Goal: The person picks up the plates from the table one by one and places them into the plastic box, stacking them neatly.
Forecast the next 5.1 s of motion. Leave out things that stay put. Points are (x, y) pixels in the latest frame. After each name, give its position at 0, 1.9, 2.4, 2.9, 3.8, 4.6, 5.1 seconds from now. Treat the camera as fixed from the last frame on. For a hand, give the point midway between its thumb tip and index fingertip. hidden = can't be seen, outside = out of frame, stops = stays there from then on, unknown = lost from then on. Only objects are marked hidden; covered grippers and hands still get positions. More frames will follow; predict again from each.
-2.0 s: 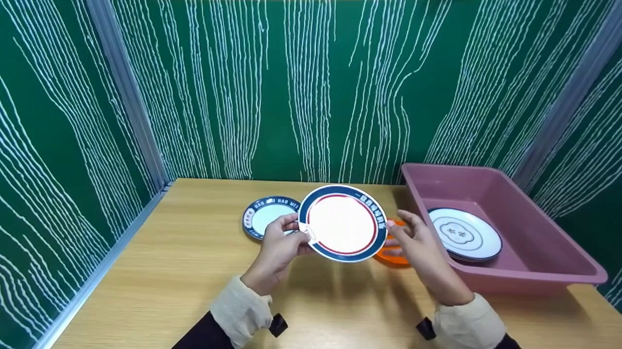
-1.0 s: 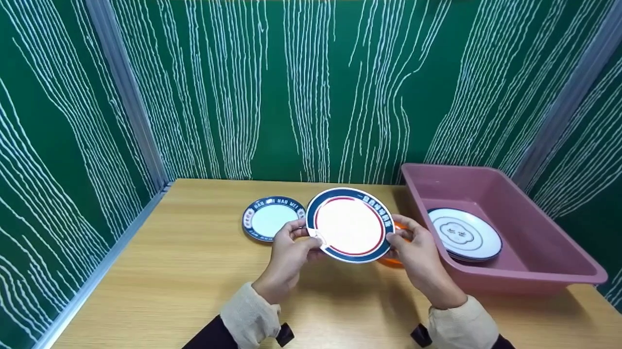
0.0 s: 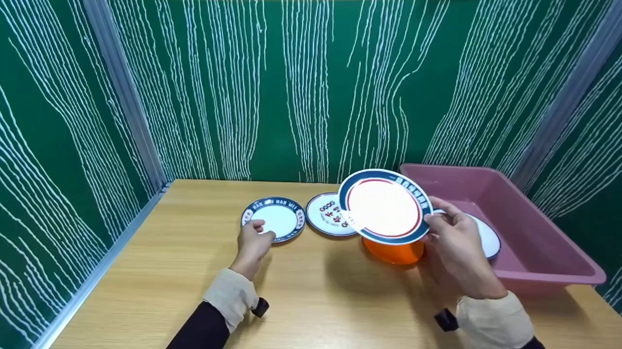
white plate with blue rim and red ring: (386, 207) hidden (477, 228) (473, 231) (465, 231) stops
left hand: (282, 227) (265, 234) (265, 235) (264, 234) (262, 226) (258, 218) (261, 211)

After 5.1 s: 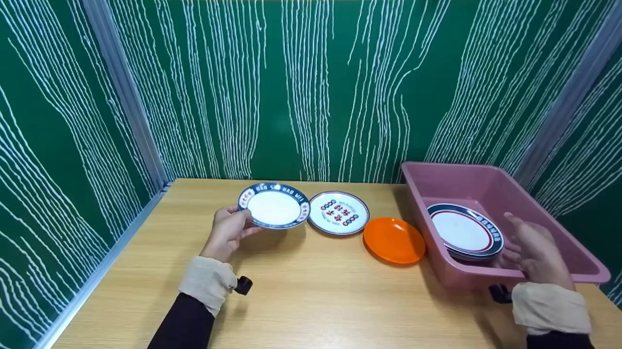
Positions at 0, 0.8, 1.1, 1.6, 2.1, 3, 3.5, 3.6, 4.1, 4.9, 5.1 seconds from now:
blue-rimmed plate lettered HAO SHI HAO WEI: (274, 207) (296, 201) (307, 205) (323, 213) (336, 221) (354, 228) (360, 225) (367, 224) (415, 210) (472, 211) (478, 214)
left hand: (262, 210) (279, 203) (289, 205) (303, 210) (315, 219) (331, 230) (336, 228) (336, 227) (321, 225) (324, 221) (325, 221)
right hand: (522, 219) (504, 201) (487, 198) (459, 197) (427, 204) (403, 215) (410, 213) (417, 209) (469, 194) (534, 204) (539, 208)

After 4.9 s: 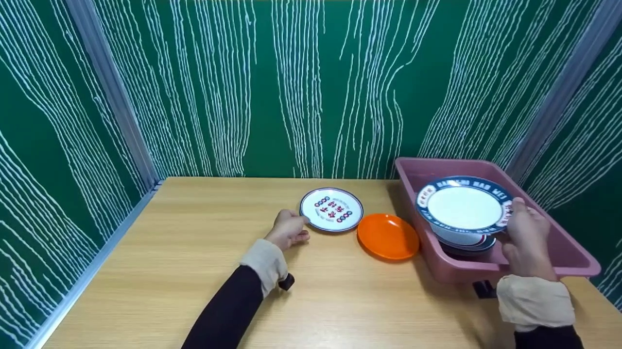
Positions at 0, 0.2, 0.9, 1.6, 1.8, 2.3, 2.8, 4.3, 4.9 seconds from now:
blue-rimmed plate lettered HAO SHI HAO WEI: (465, 207) (462, 214) (463, 221) (463, 224) (462, 225) (462, 223) (447, 230) stops
white plate with red Chinese characters: (331, 209) (331, 209) (331, 210) (327, 212) (325, 213) (323, 212) (324, 204) (371, 197) (392, 201)
left hand: (317, 218) (318, 218) (323, 220) (318, 220) (315, 219) (310, 213) (313, 207) (351, 197) (367, 203)
right hand: (525, 199) (530, 203) (515, 212) (510, 220) (512, 218) (509, 218) (508, 215) (488, 195) (460, 187)

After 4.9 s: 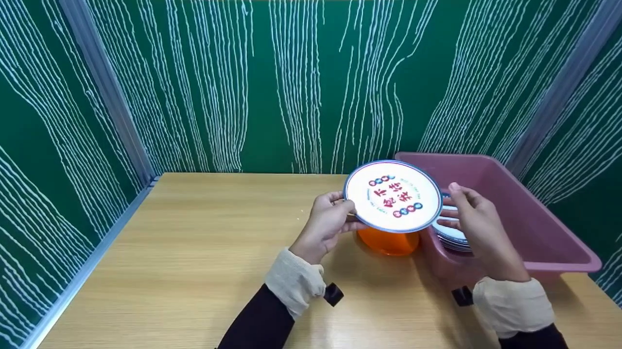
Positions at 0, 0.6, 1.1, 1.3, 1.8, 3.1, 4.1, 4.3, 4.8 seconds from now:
white plate with red Chinese characters: (394, 197) (405, 201) (429, 200) (444, 197) hidden (474, 215) (464, 223) stops
small orange plate: (388, 240) (388, 240) (388, 240) (388, 240) (388, 240) (389, 233) (388, 234) (383, 232) (375, 222)
left hand: (368, 198) (379, 204) (390, 203) (386, 211) (375, 226) (376, 236) (372, 234) (368, 231) (361, 224)
right hand: (462, 183) (455, 187) (481, 182) (501, 179) unknown

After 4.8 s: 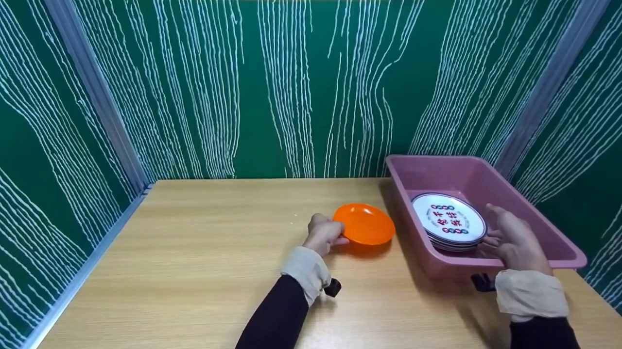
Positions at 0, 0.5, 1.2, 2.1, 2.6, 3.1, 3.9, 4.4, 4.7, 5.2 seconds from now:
small orange plate: (363, 224) (360, 202) (397, 187) (438, 193) (455, 193) (459, 194) (470, 206) (459, 217) stops
left hand: (353, 227) (351, 208) (383, 192) (419, 194) (428, 213) (435, 227) stops
right hand: (507, 209) (500, 198) (469, 187) (480, 181) (502, 181) (507, 183) (509, 200) (494, 213) (494, 206) (495, 203)

